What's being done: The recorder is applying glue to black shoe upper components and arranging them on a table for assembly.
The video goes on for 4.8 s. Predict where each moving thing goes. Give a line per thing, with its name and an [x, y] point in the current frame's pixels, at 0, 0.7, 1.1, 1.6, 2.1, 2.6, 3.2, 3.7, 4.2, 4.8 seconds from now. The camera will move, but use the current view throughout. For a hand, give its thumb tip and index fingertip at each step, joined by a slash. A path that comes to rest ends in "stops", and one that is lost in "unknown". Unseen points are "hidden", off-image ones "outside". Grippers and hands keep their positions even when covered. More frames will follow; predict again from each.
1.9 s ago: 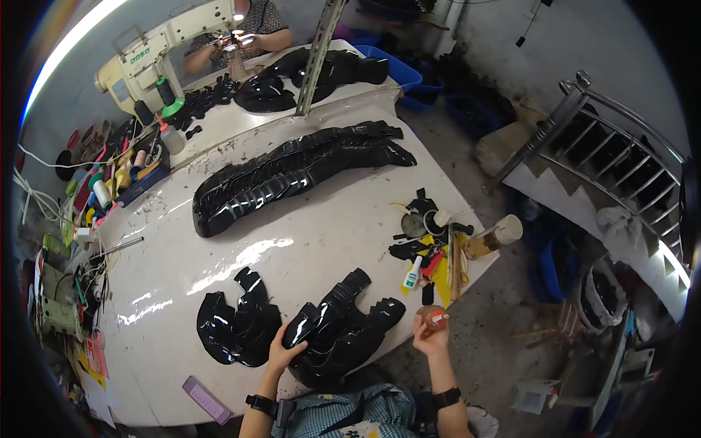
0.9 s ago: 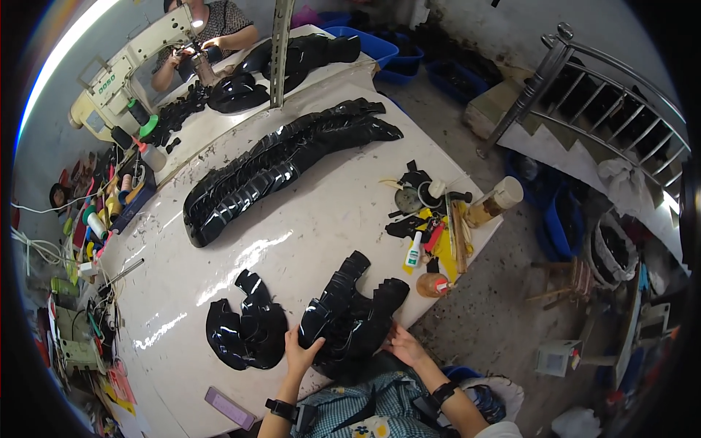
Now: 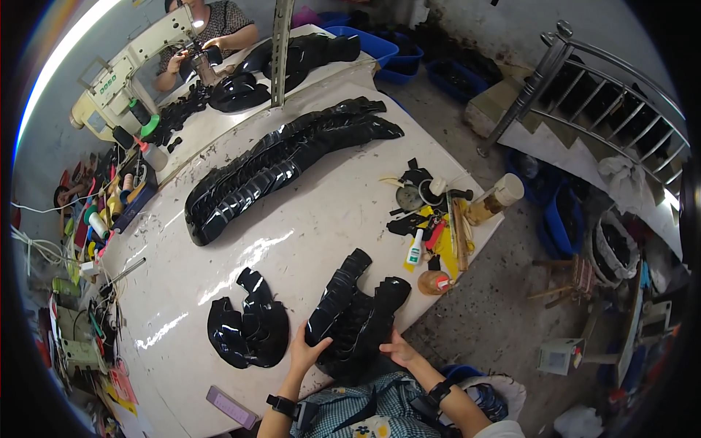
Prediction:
thick stack of black shoe uppers: [355, 318] [354, 319] [354, 314] [350, 305] [353, 293] [357, 197] [378, 172] [379, 172] [375, 178] [375, 178]
left hand: [330, 340]/[307, 320] [331, 337]/[309, 319] [333, 339]/[312, 317] [325, 337]/[306, 311] [316, 315]/[318, 301] [313, 210]/[319, 201] [363, 161]/[360, 162] [357, 164]/[348, 162] [302, 253]/[297, 245] [248, 345]/[220, 350]
right hand: [380, 348]/[380, 318] [369, 343]/[367, 323] [369, 340]/[369, 319] [366, 335]/[368, 308] [367, 322]/[369, 293] [362, 232]/[374, 206] [394, 185]/[403, 175] [390, 197]/[398, 196] [377, 315]/[374, 310] [466, 285]/[430, 287]

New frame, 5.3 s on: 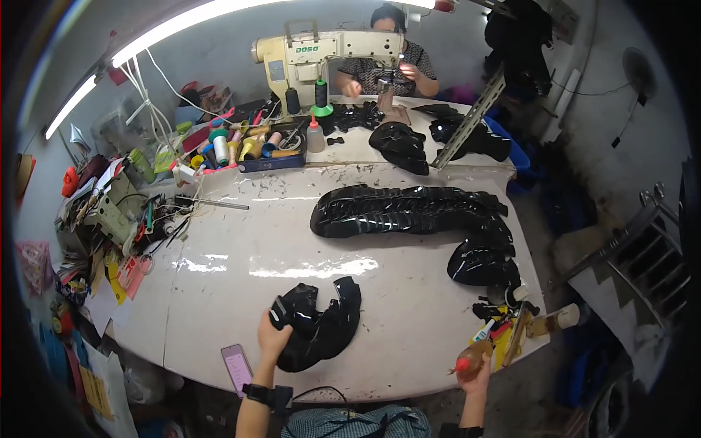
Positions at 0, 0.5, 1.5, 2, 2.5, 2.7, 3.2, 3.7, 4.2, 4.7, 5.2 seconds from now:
amber glue bottle with red nozzle: [473, 357] [496, 351] [492, 362] [496, 370] [496, 378] [495, 382] [516, 360] [500, 377] [495, 380] [502, 389] [500, 394]
glossy black U-shaped shoe upper: [301, 342] [326, 391] [338, 413] [339, 412] [339, 409] [339, 407] [333, 404] [336, 393] stops
left hand: [288, 326]/[270, 309] [344, 392]/[352, 349] [361, 416]/[371, 373] [362, 413]/[373, 371] [362, 410]/[373, 368] [363, 408]/[374, 366] [361, 387]/[365, 344] [360, 369]/[362, 327] [363, 370]/[365, 329] [361, 366]/[363, 325] [359, 362]/[359, 323]
right hand: [488, 352]/[473, 350] [513, 365]/[504, 324] [495, 382]/[504, 334] [500, 393]/[516, 337] [497, 407]/[514, 346] [499, 404]/[511, 351] [539, 367]/[522, 340] [514, 395]/[513, 344] [500, 404]/[512, 351] [508, 410]/[524, 358] [508, 414]/[518, 366]

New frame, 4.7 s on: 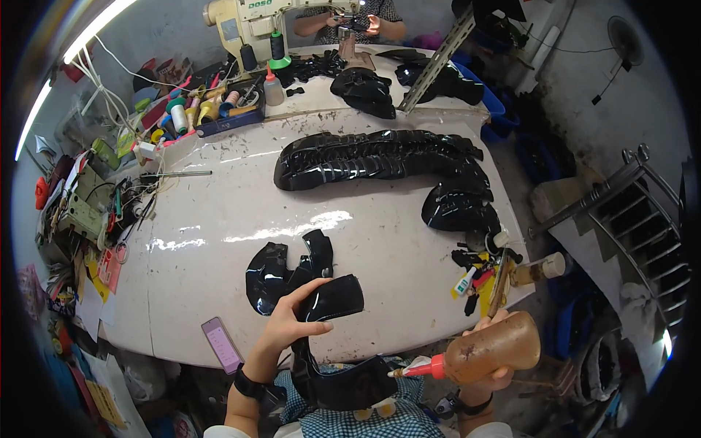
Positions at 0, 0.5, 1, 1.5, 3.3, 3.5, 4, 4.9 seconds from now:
amber glue bottle with red nozzle: [489, 349] [487, 355] [505, 335] [507, 336] [487, 314] [490, 319] [491, 342] [551, 313]
glossy black U-shaped shoe upper: [305, 361] [304, 358] [338, 341] [386, 312] stops
glossy black U-shaped shoe upper: [280, 287] [280, 287] [280, 287] [289, 287] [326, 398] [326, 397] [325, 393] [308, 384]
left hand: [331, 329]/[329, 283] [329, 325]/[326, 280] [360, 310]/[358, 277] [309, 272]/[286, 258] [357, 383]/[364, 336] [357, 382]/[366, 335] [357, 382]/[365, 335] [339, 357]/[341, 310]
right hand: [497, 375]/[511, 314] [497, 379]/[504, 322] [531, 337]/[507, 313] [528, 334]/[514, 320] [500, 336]/[497, 291] [501, 342]/[502, 294] [502, 368]/[509, 306] [571, 324]/[559, 294]

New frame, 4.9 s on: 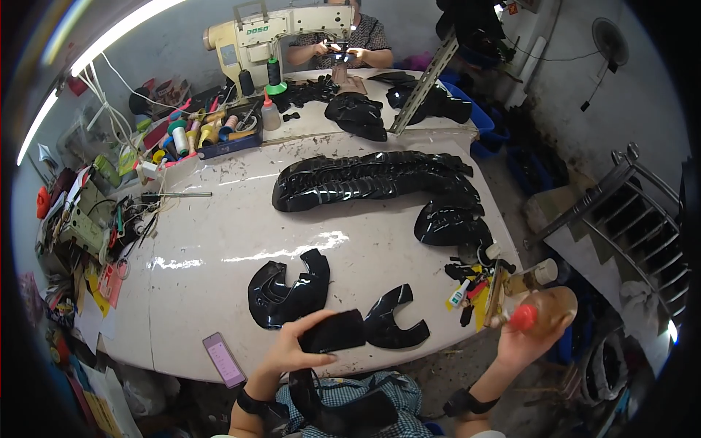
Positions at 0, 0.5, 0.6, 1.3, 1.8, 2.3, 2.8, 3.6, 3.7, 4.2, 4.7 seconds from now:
amber glue bottle with red nozzle: [541, 313] [473, 341] [470, 340] [472, 350] [478, 356] [478, 345] [551, 363] [519, 339] [509, 332] [491, 327] [477, 321]
glossy black U-shaped shoe upper: [308, 382] [307, 372] [307, 370] [304, 366] [305, 364] [324, 352] [387, 322] [375, 320] stops
glossy black U-shaped shoe upper: [285, 304] [285, 304] [285, 304] [285, 304] [285, 304] [285, 304] [285, 304] [282, 304] [278, 303] [284, 341] [326, 377]
right hand: [562, 321]/[548, 294] [490, 358]/[476, 313] [484, 359]/[475, 313] [480, 370]/[487, 314] [486, 374]/[491, 324] [489, 356]/[496, 327] [563, 364]/[553, 350] [538, 341]/[517, 329] [531, 332]/[509, 320] [519, 324]/[498, 305] [490, 338]/[488, 298]

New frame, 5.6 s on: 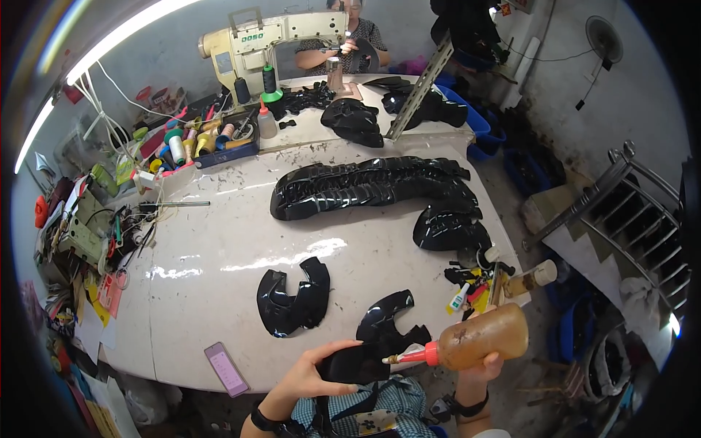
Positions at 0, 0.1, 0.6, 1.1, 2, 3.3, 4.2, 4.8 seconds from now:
amber glue bottle with red nozzle: [481, 337] [482, 342] [476, 362] [498, 344] [472, 351] [536, 344] [521, 353] [505, 338]
glossy black U-shaped shoe upper: [330, 391] [330, 391] [320, 386] [311, 381] [310, 381] [346, 353] [376, 331] [376, 331]
glossy black U-shaped shoe upper: [291, 312] [291, 312] [291, 312] [291, 312] [291, 312] [291, 312] [290, 312] [271, 314]
right hand: [493, 360]/[496, 308] [496, 364]/[498, 310] [477, 389]/[495, 329] [528, 353]/[505, 314] [480, 375]/[485, 318] [553, 350]/[545, 328] [541, 353]/[528, 339] [527, 337]/[509, 320]

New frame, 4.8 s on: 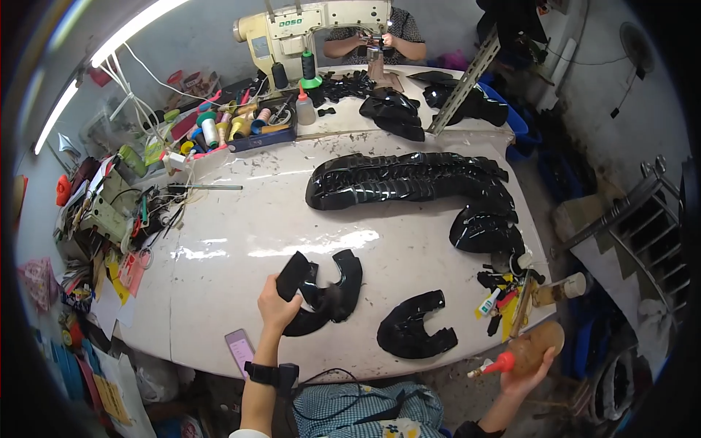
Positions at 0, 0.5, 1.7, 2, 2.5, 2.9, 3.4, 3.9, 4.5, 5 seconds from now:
amber glue bottle with red nozzle: [532, 349] [514, 336] [513, 359] [509, 365] [524, 345] [506, 358] [508, 366] [511, 372] [540, 351] [543, 373]
glossy black U-shaped shoe upper: [299, 306] [353, 397] [361, 410] [362, 408] [346, 403] [344, 394] [338, 390] [339, 384] [358, 364] [406, 335]
left hand: [297, 293]/[282, 275] [372, 389]/[380, 347] [379, 399]/[388, 356] [379, 398]/[388, 354] [365, 364]/[364, 320] [363, 354]/[363, 310] [360, 350]/[361, 306] [357, 345]/[358, 302] [371, 331]/[370, 298] [408, 319]/[407, 295]
right hand: [553, 351]/[538, 331] [535, 347]/[525, 313] [524, 379]/[525, 332] [519, 385]/[526, 330] [542, 359]/[528, 323] [518, 379]/[517, 325] [514, 392]/[522, 332] [518, 395]/[527, 340] [553, 362]/[549, 337] [562, 374]/[553, 361]

